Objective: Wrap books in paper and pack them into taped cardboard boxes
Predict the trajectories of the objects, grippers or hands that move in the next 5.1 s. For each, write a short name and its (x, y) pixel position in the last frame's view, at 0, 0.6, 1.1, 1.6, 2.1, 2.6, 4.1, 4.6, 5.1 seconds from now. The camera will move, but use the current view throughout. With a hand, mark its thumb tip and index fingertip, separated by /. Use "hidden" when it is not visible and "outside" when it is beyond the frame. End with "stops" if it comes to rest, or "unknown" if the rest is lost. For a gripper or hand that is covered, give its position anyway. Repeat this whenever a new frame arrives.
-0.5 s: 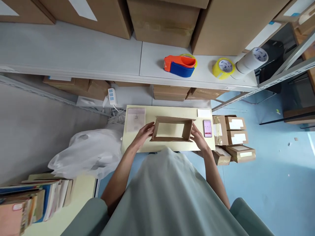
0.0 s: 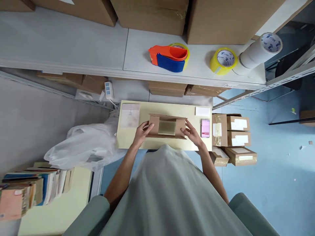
small brown cardboard box with white labels: (167, 127) (165, 126) (163, 126) (164, 126) (164, 125) (164, 125) (164, 128) (163, 130) (162, 130)
left hand: (154, 124)/(153, 122) (148, 136)/(142, 114) (152, 128)/(151, 120) (151, 125)/(149, 121) (151, 124)/(150, 121) (150, 124)/(150, 122) (157, 127)/(150, 125) (150, 124)/(150, 123) (143, 81)/(147, 79)
right hand: (182, 129)/(184, 118) (180, 131)/(189, 113) (176, 130)/(178, 122) (179, 127)/(179, 124) (179, 125)/(179, 123) (177, 125)/(178, 124) (168, 128)/(176, 126) (174, 124)/(177, 123) (163, 64)/(173, 53)

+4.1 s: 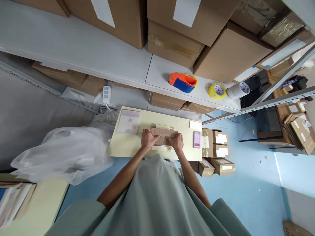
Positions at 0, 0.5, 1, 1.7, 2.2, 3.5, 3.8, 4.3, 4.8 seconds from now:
orange and blue tape dispenser: (183, 82) (183, 82) (181, 82) (168, 120) (163, 134) (157, 136) (158, 136) (165, 140) (178, 139)
left hand: (158, 136)/(152, 133) (154, 132)/(153, 131) (168, 96)/(171, 95) (139, 122)/(140, 112) (141, 131)/(143, 132) (151, 133)/(149, 138) (152, 137)/(151, 133) (160, 141)/(162, 134) (160, 142)/(161, 134)
right hand: (168, 137)/(175, 135) (176, 133)/(178, 133) (177, 85)/(184, 79) (162, 131)/(170, 120) (159, 145)/(168, 133) (154, 138)/(167, 139) (156, 138)/(167, 139) (162, 142)/(174, 144) (174, 141)/(183, 142)

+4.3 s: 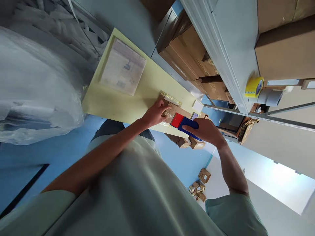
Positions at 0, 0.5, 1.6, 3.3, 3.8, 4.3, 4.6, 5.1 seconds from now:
small brown cardboard box with white labels: (171, 111) (173, 113) (179, 116) (174, 116) (183, 123) (183, 123) (183, 123) (174, 116)
orange and blue tape dispenser: (185, 125) (187, 122) (188, 121) (191, 121) (257, 76) (242, 60) stops
left hand: (166, 117)/(171, 109) (165, 117)/(167, 107) (176, 109)/(162, 96) (169, 106)/(157, 95) (261, 96)/(265, 81) (249, 95)/(254, 85) (170, 102)/(168, 96) (168, 113)/(158, 109)
right hand: (182, 126)/(193, 131) (184, 123)/(191, 126) (188, 124)/(188, 120) (191, 121)/(189, 122) (252, 88)/(253, 84) (241, 68)/(249, 57) (214, 106)/(219, 98) (177, 115)/(180, 115)

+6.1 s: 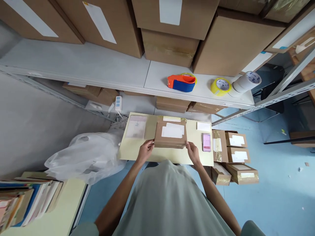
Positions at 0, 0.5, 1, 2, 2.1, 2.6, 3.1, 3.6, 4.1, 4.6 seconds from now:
small brown cardboard box with white labels: (171, 132) (168, 138) (171, 136) (170, 139) (169, 137) stops
book wrapped in white paper: (136, 127) (136, 127) (136, 127) (136, 127) (136, 127) (136, 127) (137, 128) (137, 124) (161, 124) (175, 129)
left hand: (153, 145)/(156, 141) (152, 140)/(153, 134) (151, 133)/(153, 130) (150, 139)/(150, 139) (149, 137)/(149, 137) (136, 132)/(135, 131) (135, 130)/(130, 128) (131, 129)/(131, 127) (145, 131)/(149, 130) (163, 129)/(165, 127)
right hand: (187, 142)/(183, 143) (181, 142)/(183, 140) (188, 140)/(186, 137) (186, 146)/(187, 150) (186, 144)/(187, 147) (191, 140)/(192, 141) (185, 142)/(187, 142) (183, 137)/(185, 138) (188, 138)/(186, 137) (190, 140)/(188, 139)

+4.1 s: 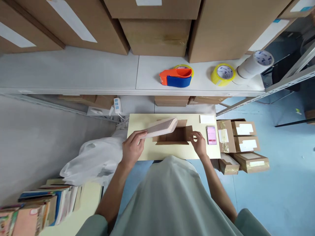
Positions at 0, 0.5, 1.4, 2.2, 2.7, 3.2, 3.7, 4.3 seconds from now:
small brown cardboard box with white labels: (174, 134) (173, 132) (173, 132) (173, 133) (173, 132) (173, 132) (173, 137) (173, 140)
book wrapped in white paper: (158, 128) (176, 129) (175, 137) (172, 136) (172, 136) (172, 136) hidden hidden
left hand: (144, 136)/(148, 134) (164, 130)/(165, 127) (168, 132)/(171, 129) (160, 137)/(153, 127) (167, 142)/(160, 127) (164, 134)/(160, 119) (160, 138)/(162, 136) (165, 141)/(161, 138)
right hand: (190, 136)/(189, 134) (193, 136)/(191, 135) (194, 136)/(191, 135) (193, 137)/(194, 134) (180, 141)/(182, 136) (186, 135)/(190, 122) (186, 138)/(186, 135) (180, 139)/(186, 138)

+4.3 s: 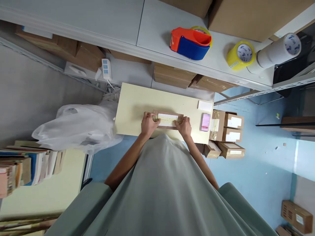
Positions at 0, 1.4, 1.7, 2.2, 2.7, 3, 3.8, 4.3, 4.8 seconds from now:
orange and blue tape dispenser: (191, 43) (189, 43) (187, 48) (157, 104) (148, 112) (144, 113) (145, 114) (152, 123) (157, 128)
left hand: (159, 120)/(155, 116) (160, 72)/(165, 70) (141, 94)/(147, 94) (113, 111)/(114, 99) (115, 124)/(115, 116) (114, 126)/(112, 116) (125, 120)/(126, 114) (123, 117)/(134, 119) unknown
right hand: (175, 121)/(181, 121) (184, 51)/(194, 37) (179, 57)/(193, 47) (152, 117)/(163, 104) (143, 126)/(151, 112) (140, 127)/(147, 113) (141, 126)/(148, 112) (147, 130)/(156, 121) (152, 131)/(165, 128)

